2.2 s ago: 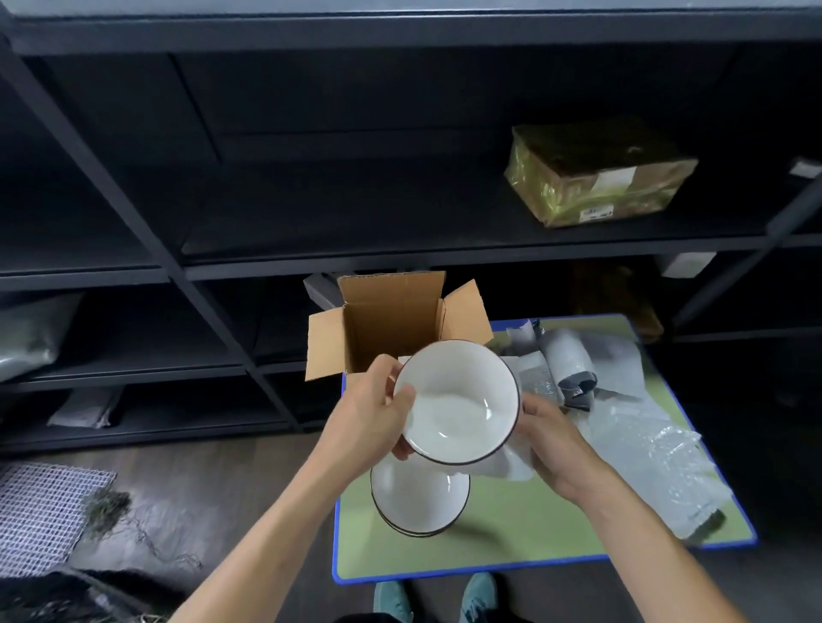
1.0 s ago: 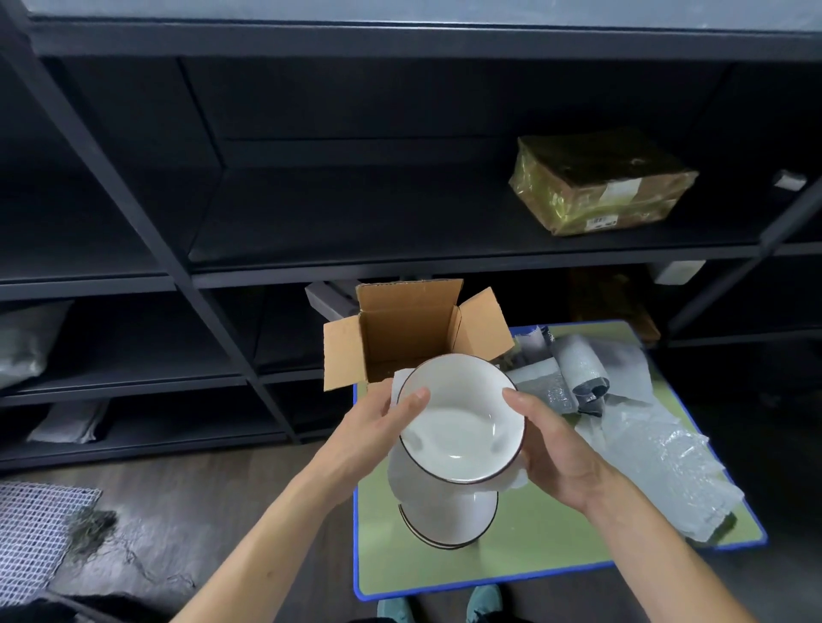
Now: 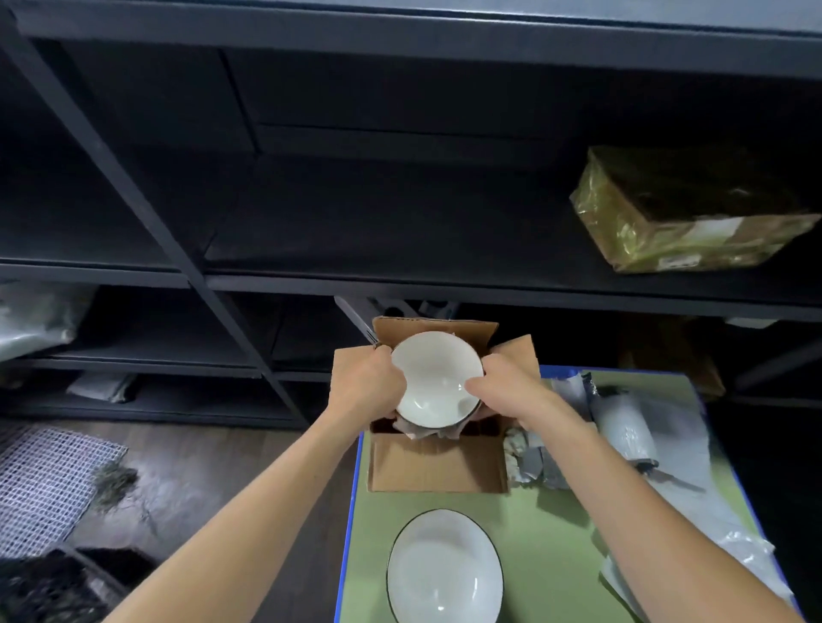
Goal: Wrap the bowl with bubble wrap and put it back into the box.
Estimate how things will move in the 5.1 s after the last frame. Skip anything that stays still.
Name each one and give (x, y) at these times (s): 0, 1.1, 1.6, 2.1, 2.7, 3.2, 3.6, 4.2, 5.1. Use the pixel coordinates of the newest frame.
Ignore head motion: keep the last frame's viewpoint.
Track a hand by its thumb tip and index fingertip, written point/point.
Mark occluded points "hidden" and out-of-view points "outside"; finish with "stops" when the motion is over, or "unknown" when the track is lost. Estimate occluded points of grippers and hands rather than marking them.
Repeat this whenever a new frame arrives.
white bowl with dark rim: (437, 379) (430, 404) (431, 407) (433, 398) (426, 404) stops
left hand: (389, 369)/(389, 377) (421, 396)/(392, 384) (416, 398)/(409, 399) (422, 393)/(408, 380) (402, 448)/(402, 424) (390, 452)/(384, 418) (408, 441)/(377, 383) (477, 486)/(475, 462) (681, 569)/(651, 533)
right hand: (475, 386)/(463, 384) (468, 407)/(464, 405) (452, 413)/(458, 405) (451, 413)/(460, 393) (453, 437)/(455, 410) (462, 452)/(461, 421) (472, 444)/(464, 422) (527, 504)/(515, 470) (753, 622)/(754, 591)

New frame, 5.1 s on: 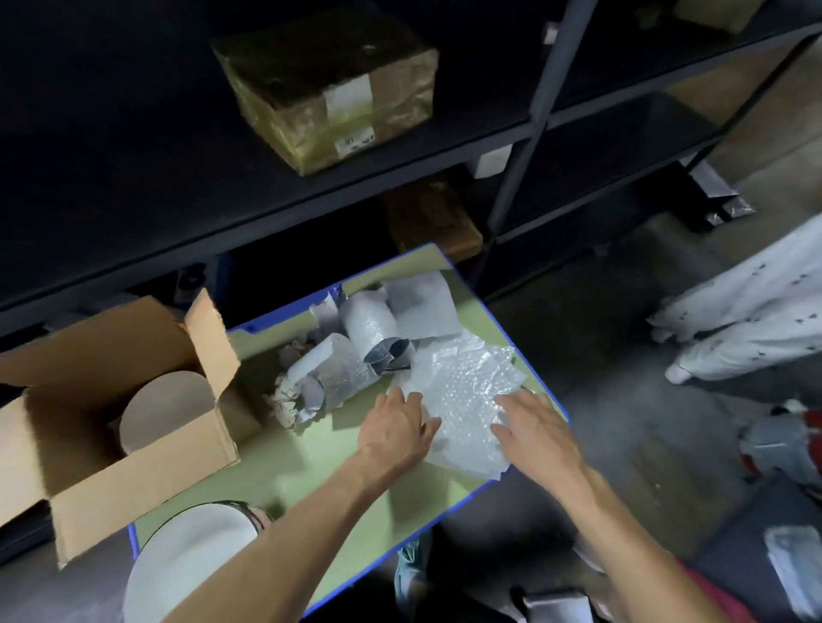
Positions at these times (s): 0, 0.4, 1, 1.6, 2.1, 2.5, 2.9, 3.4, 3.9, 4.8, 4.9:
white bowl with dark rim: (186, 563) (186, 563) (186, 563) (186, 563) (202, 578) (166, 598) (82, 586) (112, 548) (82, 551) (84, 399) (101, 392)
small bubble wrap sheet: (465, 398) (463, 406) (430, 415) (282, 453) (253, 484) (276, 452) (254, 474) (228, 562) outside (115, 462) (126, 450)
left hand: (436, 414)/(418, 398) (412, 414)/(417, 390) (372, 387)/(380, 382) (135, 523)/(148, 513) (131, 580)/(148, 539) (91, 596)/(100, 578) outside/(19, 572) (17, 584)/(14, 562) outside/(30, 528) (19, 425)/(26, 396) (38, 412)/(32, 399)
right hand: (494, 420)/(495, 394) (483, 413)/(494, 378) (446, 392)/(454, 371) (299, 417)/(313, 420) (270, 463)/(265, 455) (308, 437)/(305, 441) (289, 469)/(289, 476) (203, 467)/(157, 492) (127, 546)/(113, 525) (146, 367)/(136, 369) (164, 369)/(157, 367)

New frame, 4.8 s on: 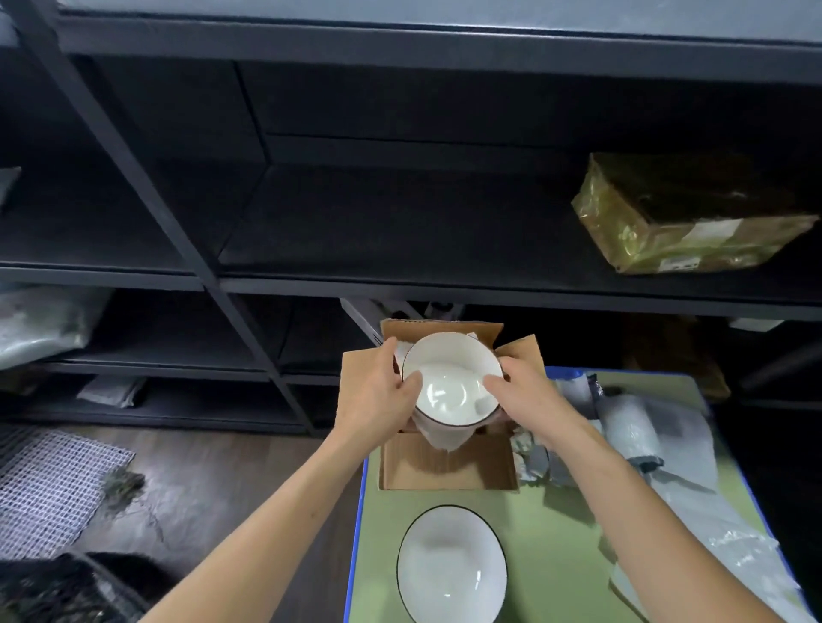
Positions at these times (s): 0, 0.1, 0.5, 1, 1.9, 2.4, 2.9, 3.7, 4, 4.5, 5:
white bowl with dark rim: (452, 379) (451, 377) (440, 388) (436, 393) (432, 399) (424, 399) (424, 398) (426, 397) (425, 398) (427, 398) (436, 403)
left hand: (420, 377)/(416, 356) (421, 372)/(410, 358) (423, 381)/(409, 373) (433, 399)/(401, 375) (401, 367)/(404, 368) (382, 383)/(376, 364) (381, 383)/(373, 365) (384, 382)/(374, 366) (383, 382)/(374, 367) (385, 383)/(373, 372) (401, 430)/(400, 403)
right hand: (492, 377)/(479, 374) (492, 383)/(478, 376) (472, 396)/(488, 371) (459, 410)/(473, 375) (447, 411)/(464, 371) (394, 428)/(458, 367) (401, 430)/(454, 366) (401, 427)/(460, 367) (405, 427)/(457, 368) (418, 414)/(459, 375) (461, 446)/(469, 413)

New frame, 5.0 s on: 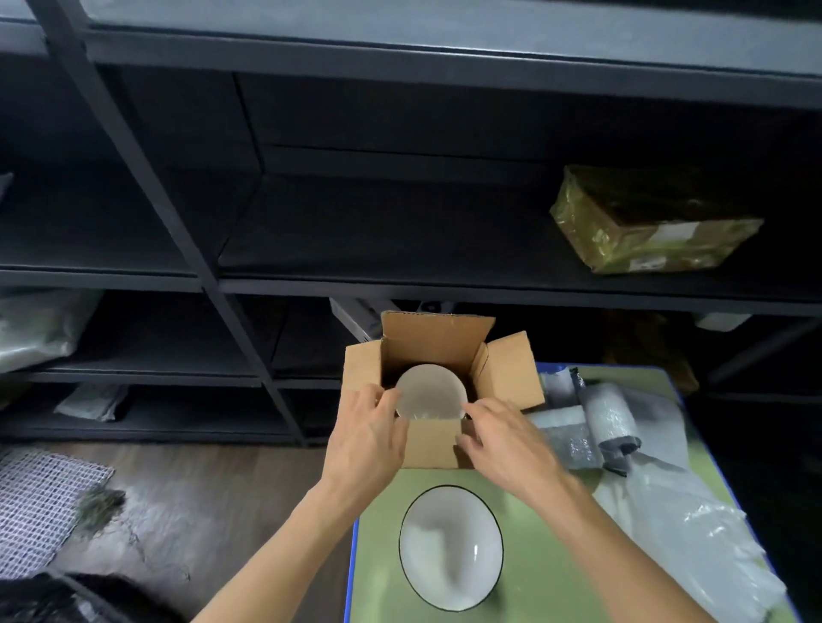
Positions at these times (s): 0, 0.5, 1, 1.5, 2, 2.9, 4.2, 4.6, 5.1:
white bowl with dark rim: (451, 547) (451, 547) (451, 547) (451, 547) (451, 547) (451, 547) (522, 540) (587, 527) (612, 517)
small bubble wrap sheet: (691, 533) (691, 533) (691, 533) (691, 533) (673, 538) (615, 540) (578, 533) (601, 606) (580, 578)
left hand: (400, 415)/(398, 391) (478, 487)/(482, 470) (573, 524)/(569, 495) (672, 546)/(662, 519) (659, 540)/(652, 517) (568, 490)/(574, 487) (470, 505)/(482, 491) (541, 498)/(551, 486) (570, 482)/(544, 476)
right hand: (457, 429)/(463, 400) (514, 502)/(515, 460) (601, 539)/(603, 502) (733, 581)/(742, 561) (722, 572)/(741, 548) (657, 533)/(671, 536) (620, 553)/(602, 545) (623, 552)/(591, 521) (651, 525)/(613, 505)

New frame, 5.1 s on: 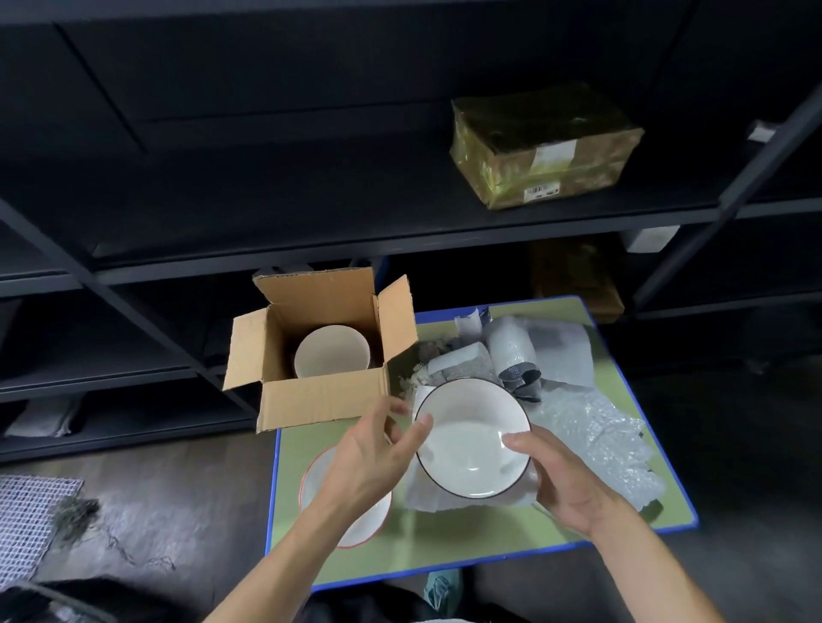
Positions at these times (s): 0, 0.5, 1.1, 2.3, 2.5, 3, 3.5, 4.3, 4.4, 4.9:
white bowl with dark rim: (471, 438) (445, 416) (340, 350) (330, 342) (332, 343) (332, 345) (321, 345) stops
small bubble wrap sheet: (456, 498) (423, 486) (335, 410) hidden hidden hidden hidden hidden hidden hidden
left hand: (428, 412)/(412, 411) (398, 385)/(419, 386) (287, 329)/(313, 347) (312, 344)/(292, 322) (316, 351)/(291, 322) (315, 357)/(288, 327) (265, 349)/(258, 325) stops
right hand: (503, 438)/(478, 427) (475, 419)/(450, 408) (364, 339)/(373, 355) (352, 354)/(361, 315) (351, 353)/(362, 316) (359, 350)/(365, 313) (292, 369)/(350, 324) (283, 378)/(332, 338) (289, 373)/(332, 337) (283, 380)/(333, 338)

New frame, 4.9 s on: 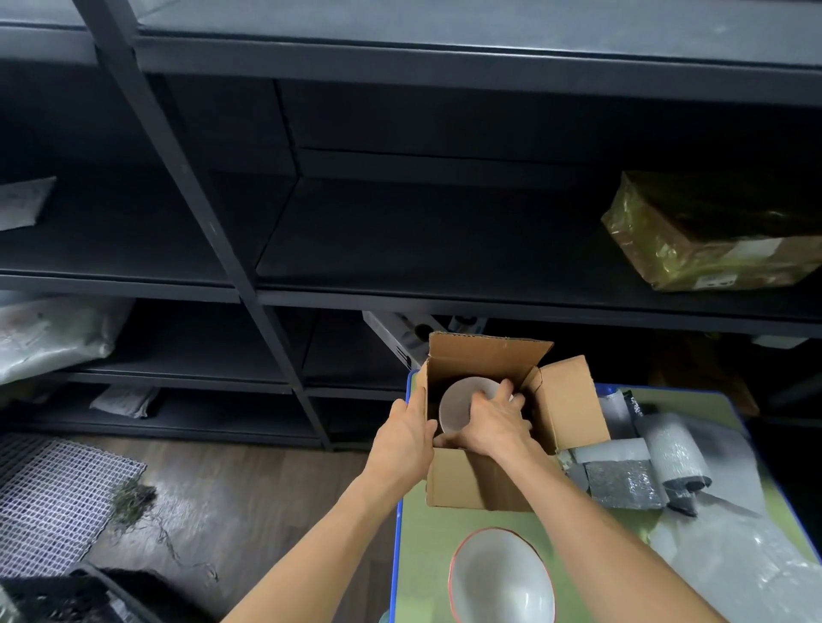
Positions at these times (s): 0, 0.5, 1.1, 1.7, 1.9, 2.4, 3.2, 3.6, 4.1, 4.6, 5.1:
small bubble wrap sheet: (742, 563) (742, 563) (742, 563) (742, 563) (742, 563) (742, 563) (742, 563) (745, 601) (748, 584) (670, 574) (599, 566)
left hand: (431, 414)/(421, 380) (438, 422)/(427, 390) (514, 493)/(513, 505) (631, 561)/(625, 547) (684, 577)/(672, 551) (709, 566)/(676, 541) (715, 574)/(688, 565) (698, 582)/(697, 584) (683, 552)/(680, 546) (614, 567)/(604, 585) (468, 567)/(452, 546)
right hand: (431, 441)/(476, 400) (487, 436)/(490, 424) (567, 498)/(560, 493) (660, 576)/(646, 556) (735, 620)/(723, 586) outside outside outside outside/(821, 612) (723, 580)/(731, 584) (640, 571)/(633, 578)

